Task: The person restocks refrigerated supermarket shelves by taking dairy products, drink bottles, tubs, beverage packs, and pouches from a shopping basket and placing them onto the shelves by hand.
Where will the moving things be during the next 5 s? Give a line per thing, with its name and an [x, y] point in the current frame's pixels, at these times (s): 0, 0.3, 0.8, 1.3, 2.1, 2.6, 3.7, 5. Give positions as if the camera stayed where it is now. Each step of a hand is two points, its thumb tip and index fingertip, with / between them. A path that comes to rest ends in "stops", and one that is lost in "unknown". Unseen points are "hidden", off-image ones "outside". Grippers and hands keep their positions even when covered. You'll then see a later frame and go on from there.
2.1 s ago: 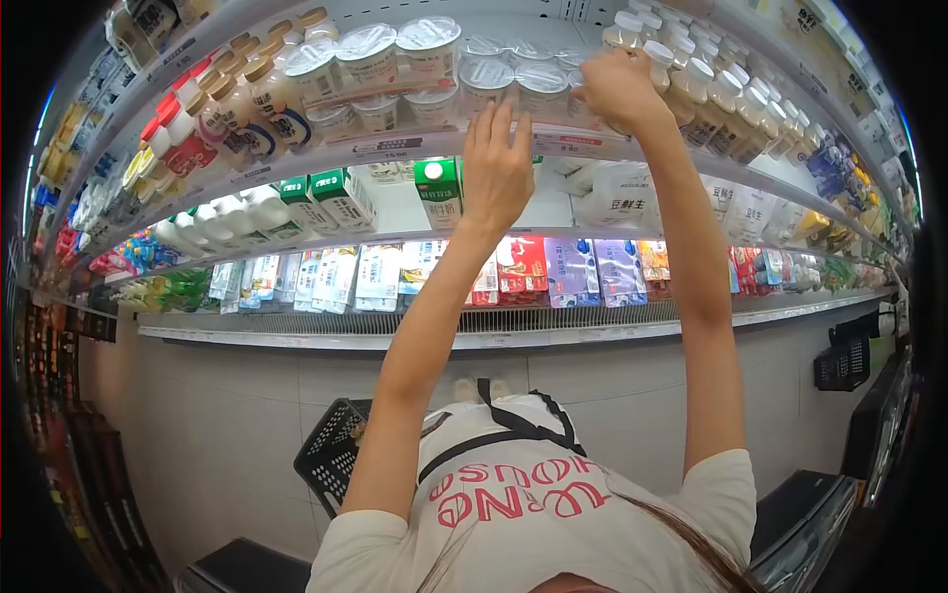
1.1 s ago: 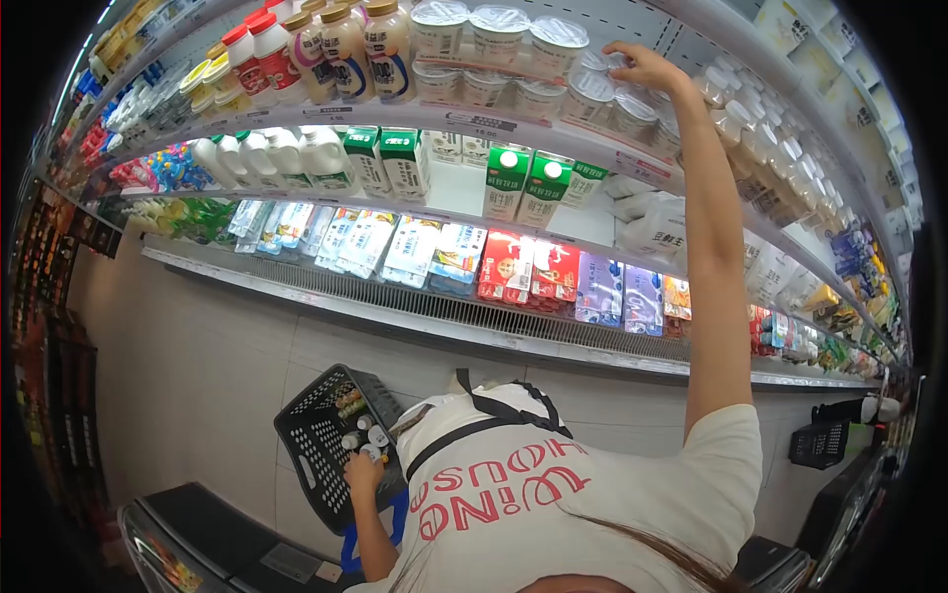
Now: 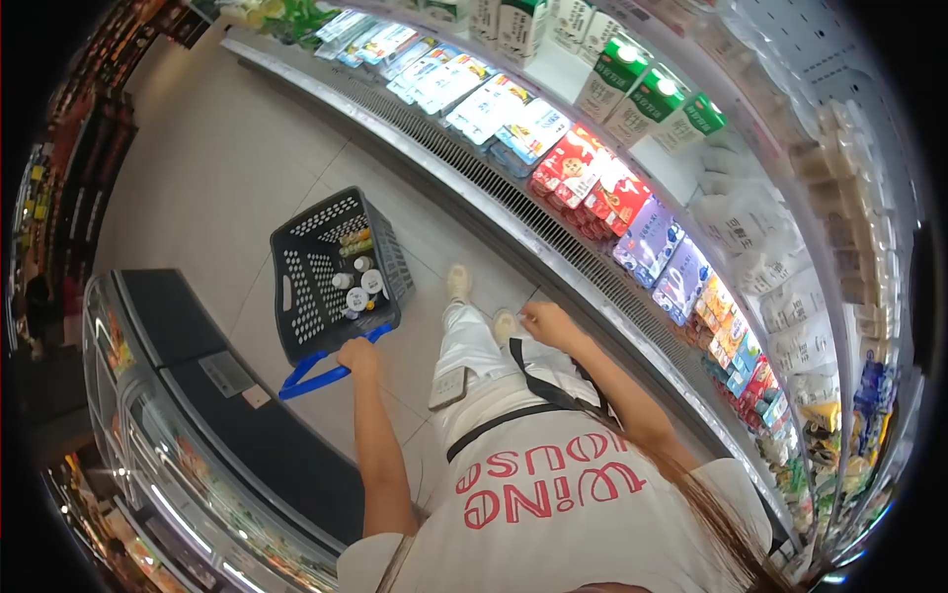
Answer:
black shopping basket with blue handle: [338, 277] [386, 315] [355, 389] [417, 437] [467, 375] stops
beige drink bottle with white cap: [363, 264] [363, 264] [363, 264] [363, 264] [431, 329] [425, 326] [675, 336] [796, 383]
left hand: [366, 349]/[362, 349] [388, 356]/[376, 346] [408, 424]/[398, 421] [464, 487]/[461, 481] [448, 341]/[429, 336] [429, 336]/[424, 329] [743, 499]/[752, 447] [798, 447]/[806, 407]
right hand: [523, 322]/[523, 314] [406, 368]/[388, 342] [426, 390]/[418, 383] [496, 454]/[489, 450] [518, 449]/[516, 433] [553, 380]/[552, 376] [737, 504]/[733, 455] [844, 417]/[843, 395]

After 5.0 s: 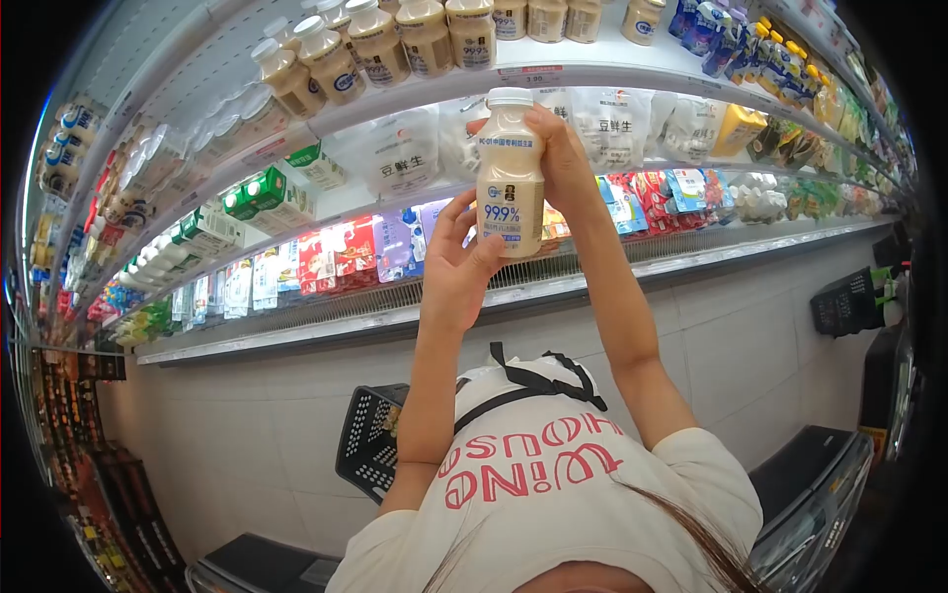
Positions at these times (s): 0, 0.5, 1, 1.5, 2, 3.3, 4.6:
black shopping basket with blue handle: [373, 437] [373, 437] [373, 437] [373, 437] [373, 437] [432, 477] [593, 475]
beige drink bottle with white cap: [510, 178] [536, 34] [522, 22] [523, 17] [510, 6] stops
left hand: [495, 234]/[477, 192] [525, 79]/[494, 45] [524, 68]/[507, 41] [524, 77]/[509, 44] [508, 225]/[509, 195] [494, 489]/[477, 483] [659, 484]/[651, 487]
right hand: [525, 113]/[491, 113] outside outside [511, 44]/[539, 18] [548, 100]/[557, 82] [497, 489]/[480, 485] [657, 457]/[645, 462]

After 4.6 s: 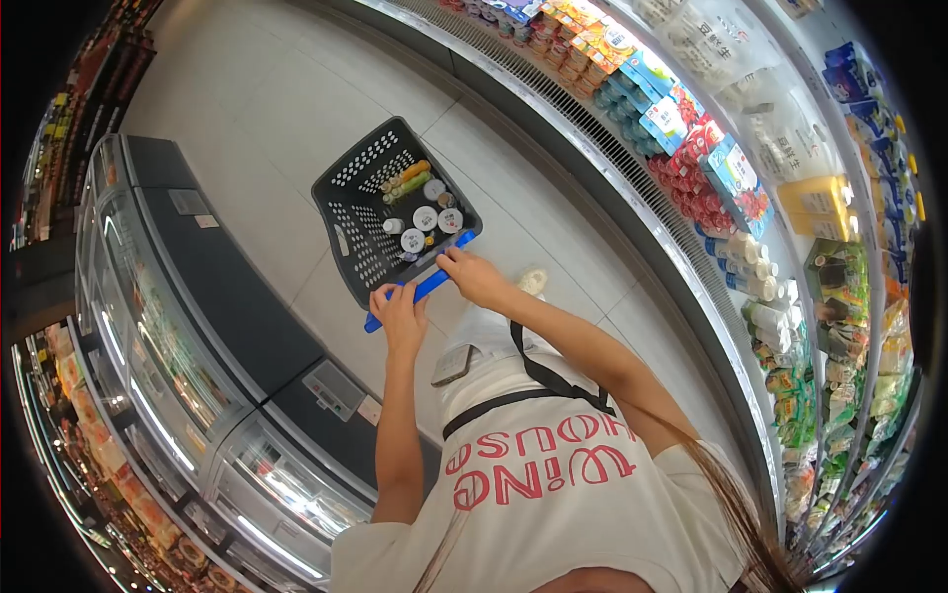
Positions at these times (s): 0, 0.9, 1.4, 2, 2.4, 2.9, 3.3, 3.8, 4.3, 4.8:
black shopping basket with blue handle: [394, 212] [470, 314] [546, 331] [544, 331] [513, 293] [509, 273] stops
white yogurt tub with red fruit print: [450, 221] [450, 221] [450, 221] [450, 221] [450, 221] [520, 286] [519, 286] [525, 289] [655, 301] [729, 314]
left hand: [424, 296]/[415, 285] [487, 372]/[470, 371] [556, 384]/[536, 381] [542, 407]/[538, 406] [503, 339]/[497, 339] [534, 294]/[512, 294] [535, 284]/[506, 292] [534, 285]/[500, 301] [664, 322]/[636, 275] [735, 342]/[738, 282]
right hand: [454, 276]/[441, 260] [501, 359]/[497, 346] [570, 375]/[564, 363] [572, 405]/[564, 395] [594, 370]/[591, 360] [665, 313]/[664, 313] [656, 304]/[656, 302] [679, 306]/[679, 301] [701, 333]/[715, 292] [717, 340]/[737, 298]

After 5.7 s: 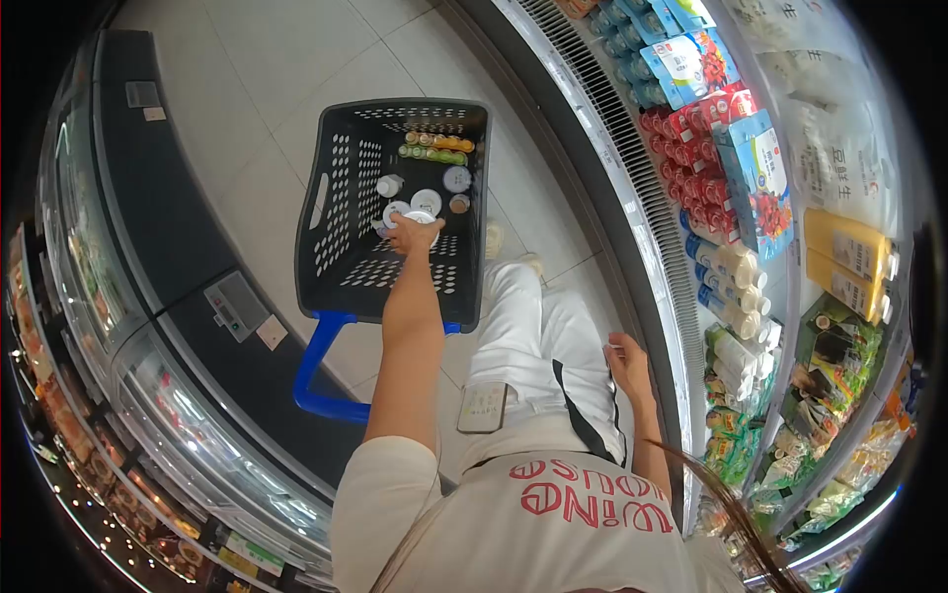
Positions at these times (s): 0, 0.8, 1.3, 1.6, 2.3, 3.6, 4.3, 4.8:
white yogurt tub with red fruit print: [421, 224] [446, 221] [446, 226] [446, 226] [446, 226] hidden hidden hidden
blue yogurt pouch with yellow cap: [412, 233] [412, 233] [416, 237] [420, 241] [438, 257] [888, 446] [897, 428] [902, 392]
left hand: [441, 225]/[391, 217] [464, 221]/[432, 222] [419, 233]/[410, 228] [416, 227]/[411, 228] [429, 243]/[419, 227] unknown
right hand: [609, 349]/[612, 337] [573, 282]/[575, 275] [569, 294]/[572, 285] [567, 292]/[570, 279] [638, 379]/[643, 356] [868, 449]/[860, 427] [872, 455]/[874, 421] [895, 432]/[898, 403]

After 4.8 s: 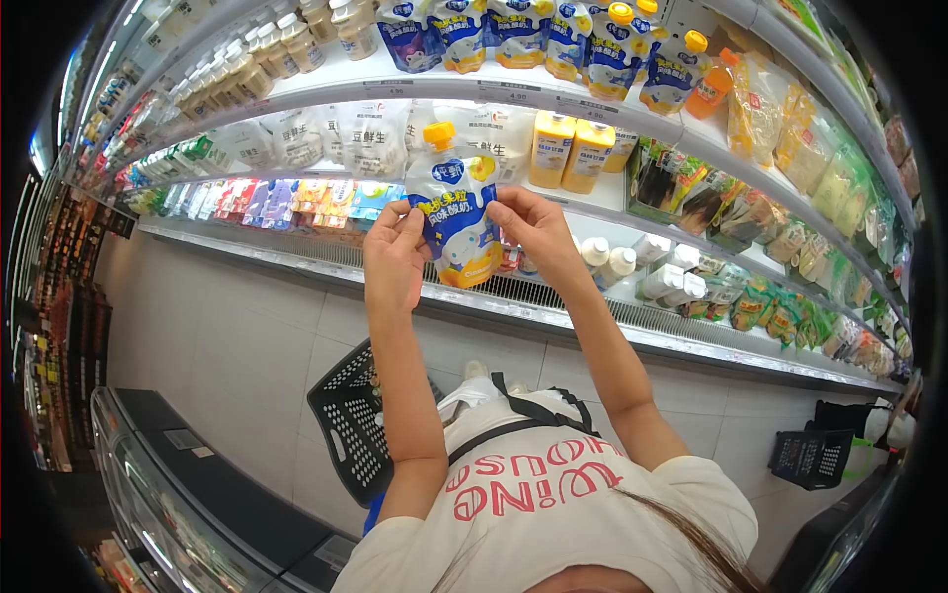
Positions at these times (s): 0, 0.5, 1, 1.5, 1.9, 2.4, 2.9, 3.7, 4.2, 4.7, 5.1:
black shopping basket with blue handle: [358, 420] [358, 420] [358, 420] [358, 420] [358, 420] [358, 420] [358, 420] [389, 415] [398, 422] [394, 431] [369, 441]
blue yogurt pouch with yellow cap: [456, 211] [500, 46] [515, 29] [516, 34] [514, 34] [514, 34] [514, 34] [514, 34] [514, 34] hidden hidden
left hand: [415, 210]/[420, 204] [459, 48]/[462, 41] [481, 21]/[481, 16] [407, 32]/[411, 28] [475, 69]/[473, 62] [451, 62]/[429, 60] [429, 91]/[423, 91] [435, 471]/[425, 472] [433, 481]/[427, 483] [433, 483]/[426, 483] [437, 495]/[434, 494]
right hand: [493, 207]/[483, 202] [530, 55]/[531, 52] [539, 33]/[542, 29] [553, 47]/[554, 41] [536, 73]/[546, 63] [507, 60]/[534, 56] [497, 108]/[518, 93] [522, 346]/[526, 344] [517, 408]/[513, 401] [485, 445]/[484, 434] [475, 460]/[475, 448]

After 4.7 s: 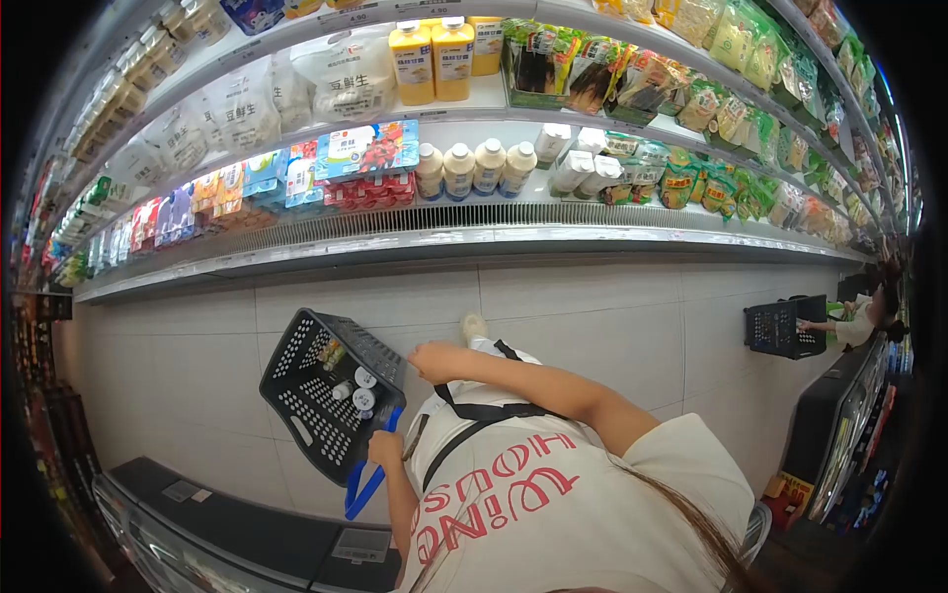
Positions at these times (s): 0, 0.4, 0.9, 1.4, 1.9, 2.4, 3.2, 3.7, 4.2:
black shopping basket with blue handle: [333, 391] [314, 411] [319, 405] [330, 391] stops
small blue-labelled bottle with tan cap: hidden [381, 364] [381, 364] [381, 364] [381, 364] [381, 364] [367, 366] [342, 363] [340, 363]
left hand: [391, 436]/[386, 439] [402, 448]/[400, 449] [370, 437]/[371, 444] [375, 377]/[383, 373] [373, 369]/[381, 367] [375, 398]/[381, 398] [399, 370]/[377, 371] [350, 373]/[354, 377] [350, 372]/[354, 378]
right hand: [423, 376]/[419, 365] [417, 395]/[413, 382] [408, 371]/[406, 365] [410, 331]/[410, 328] [406, 339]/[410, 339] [406, 347]/[407, 345] [409, 349]/[408, 347] [303, 343]/[282, 345] [294, 361]/[302, 355]

